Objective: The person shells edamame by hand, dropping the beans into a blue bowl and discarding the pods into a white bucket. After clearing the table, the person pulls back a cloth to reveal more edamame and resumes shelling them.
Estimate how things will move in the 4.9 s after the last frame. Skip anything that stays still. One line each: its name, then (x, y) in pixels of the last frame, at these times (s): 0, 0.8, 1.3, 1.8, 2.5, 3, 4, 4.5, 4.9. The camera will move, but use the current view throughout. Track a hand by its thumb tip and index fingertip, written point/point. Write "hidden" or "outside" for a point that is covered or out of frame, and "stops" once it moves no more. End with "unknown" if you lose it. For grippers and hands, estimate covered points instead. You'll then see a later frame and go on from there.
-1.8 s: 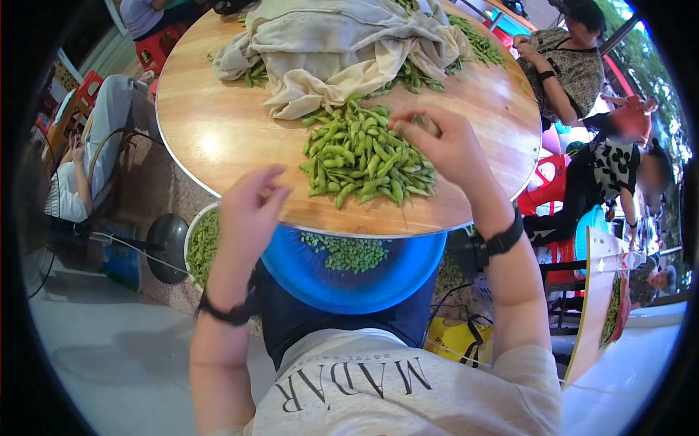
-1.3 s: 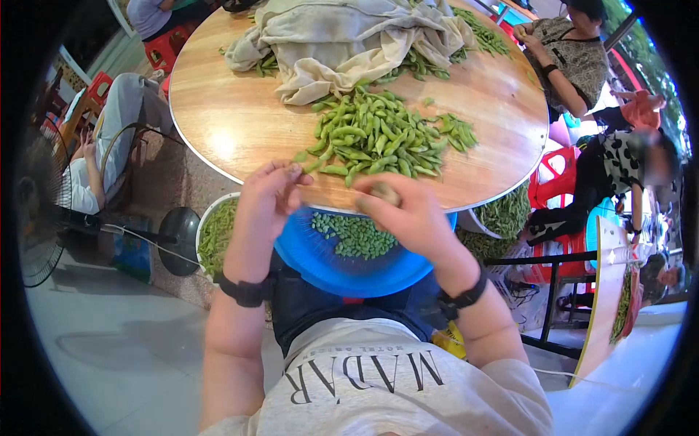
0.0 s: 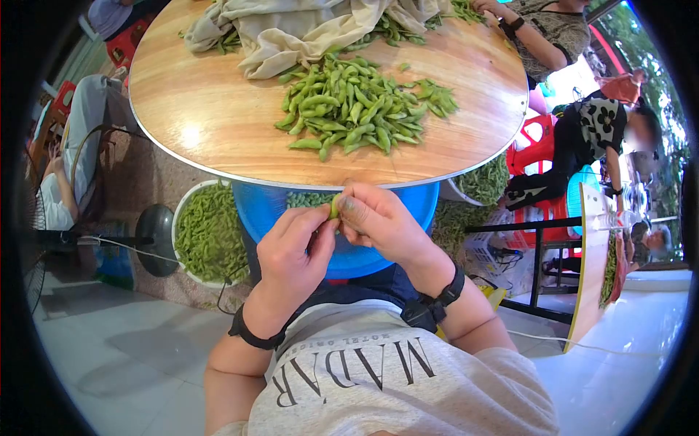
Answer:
green edamame pod: (334, 207) (353, 220) (357, 232) (346, 220) (305, 207) (300, 243) (289, 243) (302, 250) (300, 243)
left hand: (328, 222)/(326, 209) (342, 215)/(349, 225) (351, 230)/(352, 237) (330, 223)/(331, 226) (307, 213)/(316, 220) (325, 242)/(326, 237) (323, 240)/(319, 234) (324, 239)/(320, 236) (329, 235)/(326, 234)
right hand: (343, 198)/(340, 218) (360, 232)/(361, 230) (369, 230)/(362, 225) (363, 217)/(361, 207) (356, 219)/(349, 226) (343, 236)/(341, 232) (361, 213)/(349, 227) (338, 219)/(340, 238) (336, 221)/(341, 234)

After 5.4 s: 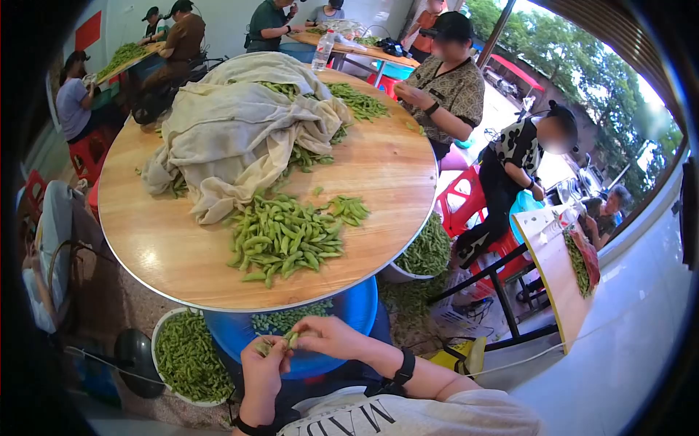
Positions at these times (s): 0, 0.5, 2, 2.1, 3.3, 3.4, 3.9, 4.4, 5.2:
green edamame pod: (262, 349) (276, 358) hidden hidden hidden hidden hidden hidden hidden
green edamame pod: (255, 277) (255, 277) (283, 316) (290, 323) (291, 335) (287, 335) (282, 345) hidden hidden
green edamame pod: hidden hidden hidden hidden hidden hidden hidden (243, 259) (274, 304)
left hand: (281, 341)/(284, 343) (287, 346)/(283, 329) (278, 321)/(279, 315) (283, 328)/(284, 322) (278, 334)/(283, 336) (279, 335)/(285, 337) (272, 343)/(275, 340) (241, 268)/(237, 257) (269, 320)/(266, 305)
right hand: (297, 342)/(295, 332) (298, 345)/(294, 341) (306, 310)/(304, 329) (299, 313)/(302, 332) (298, 338)/(302, 338) (300, 338)/(301, 324) (300, 340)/(297, 331) (321, 326)/(321, 319) (281, 301)/(281, 305)

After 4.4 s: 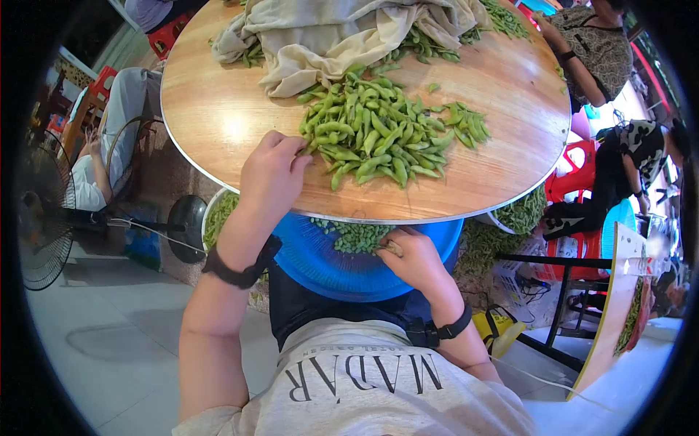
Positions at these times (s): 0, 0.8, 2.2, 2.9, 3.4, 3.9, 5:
green edamame pod: (309, 147) (328, 217) (345, 262) (352, 261) (346, 259) hidden hidden
green edamame pod: hidden (292, 152) (292, 152) (292, 152) (292, 152) (292, 152) (327, 252)
left hand: (304, 158)/(302, 144) (316, 235)/(318, 215) (337, 251)/(341, 260) (341, 264)/(345, 244) (340, 260)/(337, 248) (230, 224)/(225, 210) (322, 259)/(318, 250)
right hand: (381, 253)/(385, 244) (338, 218)/(338, 221) (358, 266)/(358, 269) (366, 258)/(361, 248) (349, 265)/(347, 255) (382, 248)/(376, 229) (334, 240)/(334, 264)

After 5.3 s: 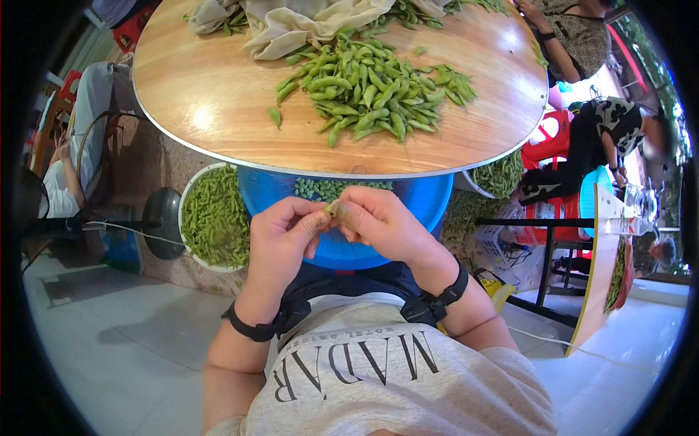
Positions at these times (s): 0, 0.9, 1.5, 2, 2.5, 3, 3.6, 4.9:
short green edamame pod: (275, 116) (275, 116) (336, 174) (334, 203) (332, 209) (329, 218) hidden hidden
green edamame pod: (286, 92) (286, 92) (286, 92) (286, 92) (286, 92) (286, 92) (286, 92) (325, 207)
left hand: (323, 215)/(324, 214) (242, 181)/(231, 163) (327, 180)/(330, 172) (330, 213)/(330, 200) (327, 204)/(331, 199) (320, 212)/(328, 217) (236, 164)/(227, 147) (318, 218)/(316, 209)
right hand: (337, 206)/(341, 226) (368, 215)/(366, 207) (363, 157)/(348, 187) (337, 189)/(340, 211) (338, 196)/(340, 212) (339, 215)/(348, 210) (375, 214)/(369, 203) (332, 196)/(333, 215)

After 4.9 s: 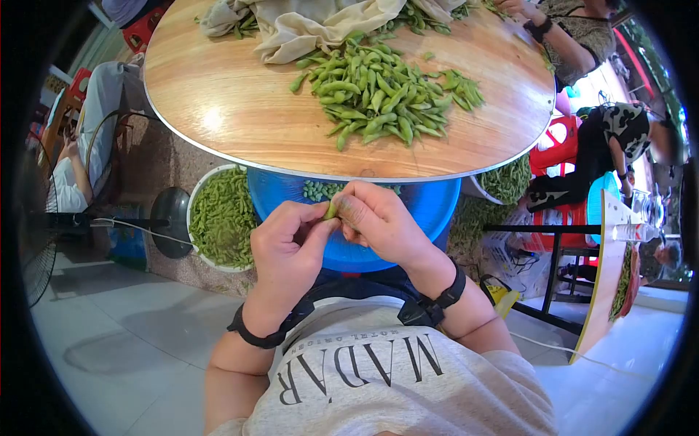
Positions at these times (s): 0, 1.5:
left hand: (325, 220)/(324, 211) (234, 214)/(235, 182)
right hand: (339, 198)/(340, 217) (386, 218)/(385, 200)

